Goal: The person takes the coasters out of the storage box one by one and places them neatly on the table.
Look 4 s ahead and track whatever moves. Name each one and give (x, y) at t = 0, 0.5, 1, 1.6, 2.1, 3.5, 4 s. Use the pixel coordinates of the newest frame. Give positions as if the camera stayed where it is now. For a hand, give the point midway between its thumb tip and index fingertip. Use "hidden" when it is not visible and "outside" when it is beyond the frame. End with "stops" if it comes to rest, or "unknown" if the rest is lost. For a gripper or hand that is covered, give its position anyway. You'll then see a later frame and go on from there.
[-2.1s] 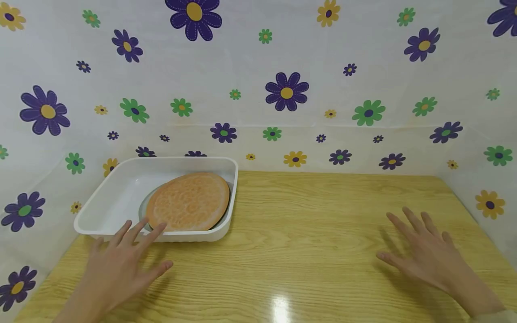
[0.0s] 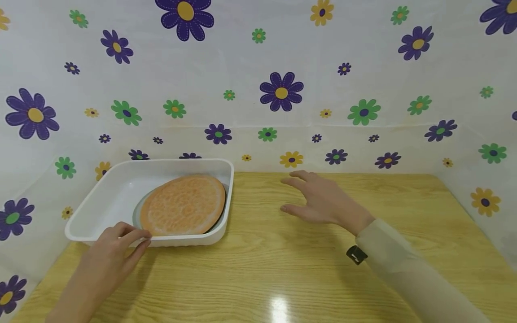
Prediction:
right hand: (273, 192) (258, 190) (240, 192) (213, 194) (203, 192) (206, 192) (199, 182)

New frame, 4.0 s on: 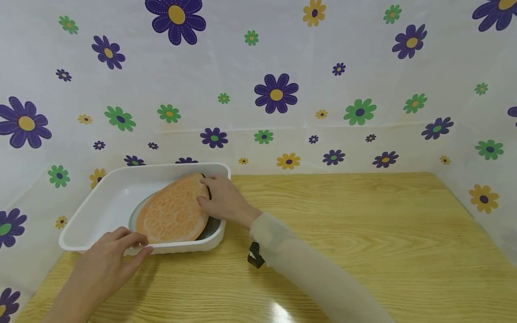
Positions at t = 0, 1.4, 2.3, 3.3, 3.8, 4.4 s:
orange round coaster: (174, 210) (173, 206) (174, 202) (189, 195) (193, 195) (201, 195)
right hand: (196, 186) (200, 186) (205, 184) (219, 178) (224, 179) (231, 180)

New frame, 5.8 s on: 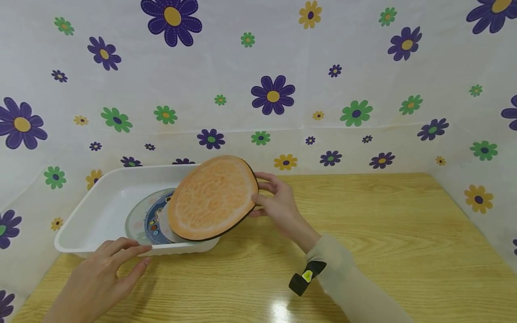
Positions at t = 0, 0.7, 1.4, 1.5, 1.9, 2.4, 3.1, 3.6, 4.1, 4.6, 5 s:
orange round coaster: (212, 198) (224, 195) (241, 192) (245, 191) (257, 188) (272, 186) (298, 187) (310, 190) (324, 190) (339, 189) (353, 188)
right hand: (245, 183) (257, 181) (273, 181) (277, 181) (288, 180) (302, 181) (325, 184) (337, 187) (350, 189) (365, 189) (378, 190)

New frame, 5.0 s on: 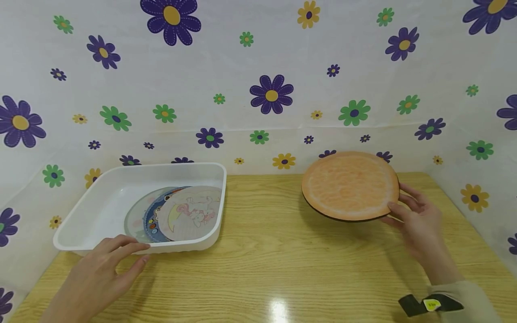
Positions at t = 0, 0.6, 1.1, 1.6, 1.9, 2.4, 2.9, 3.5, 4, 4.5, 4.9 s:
orange round coaster: (351, 187) (365, 187) (377, 188) (386, 189) (392, 190) (398, 193) (405, 195) (413, 196) (413, 196) (415, 199) (419, 203)
right hand: (375, 189) (390, 192) (399, 195) (409, 197) (413, 198) (418, 202) (423, 203) (432, 203) (435, 203) (441, 208) (441, 208)

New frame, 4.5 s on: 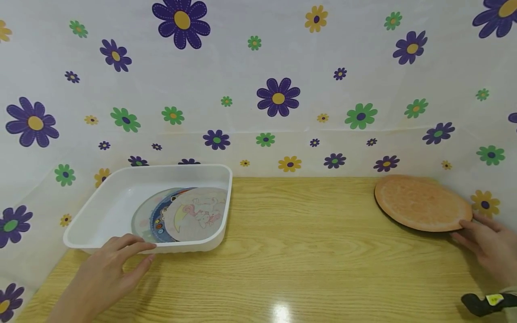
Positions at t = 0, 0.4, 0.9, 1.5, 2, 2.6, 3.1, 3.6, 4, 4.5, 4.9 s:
right hand: (450, 213) (450, 213) (446, 222) (449, 220) (444, 221) (438, 216) (407, 211) (390, 207) (378, 206) (358, 205) (343, 203)

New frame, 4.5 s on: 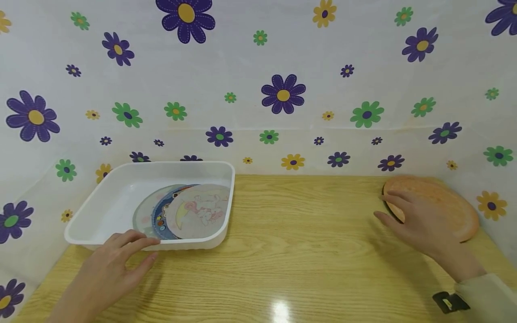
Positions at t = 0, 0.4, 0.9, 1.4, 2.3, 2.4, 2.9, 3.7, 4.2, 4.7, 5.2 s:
white plastic storage box: (154, 205) (154, 205) (154, 206) (182, 208) (202, 208) stops
pale pink unicorn coaster: (198, 212) (198, 212) (198, 212) (198, 212) (198, 212) (198, 212) (198, 212) (198, 212) (240, 215) stops
left hand: (157, 245) (158, 243) (164, 239) (189, 244) (211, 244) (210, 245) (206, 251) stops
right hand: (363, 205) (347, 202) (348, 204) (339, 202) (296, 199) (290, 196) (263, 189) (238, 191) (238, 198) (238, 197) (238, 190)

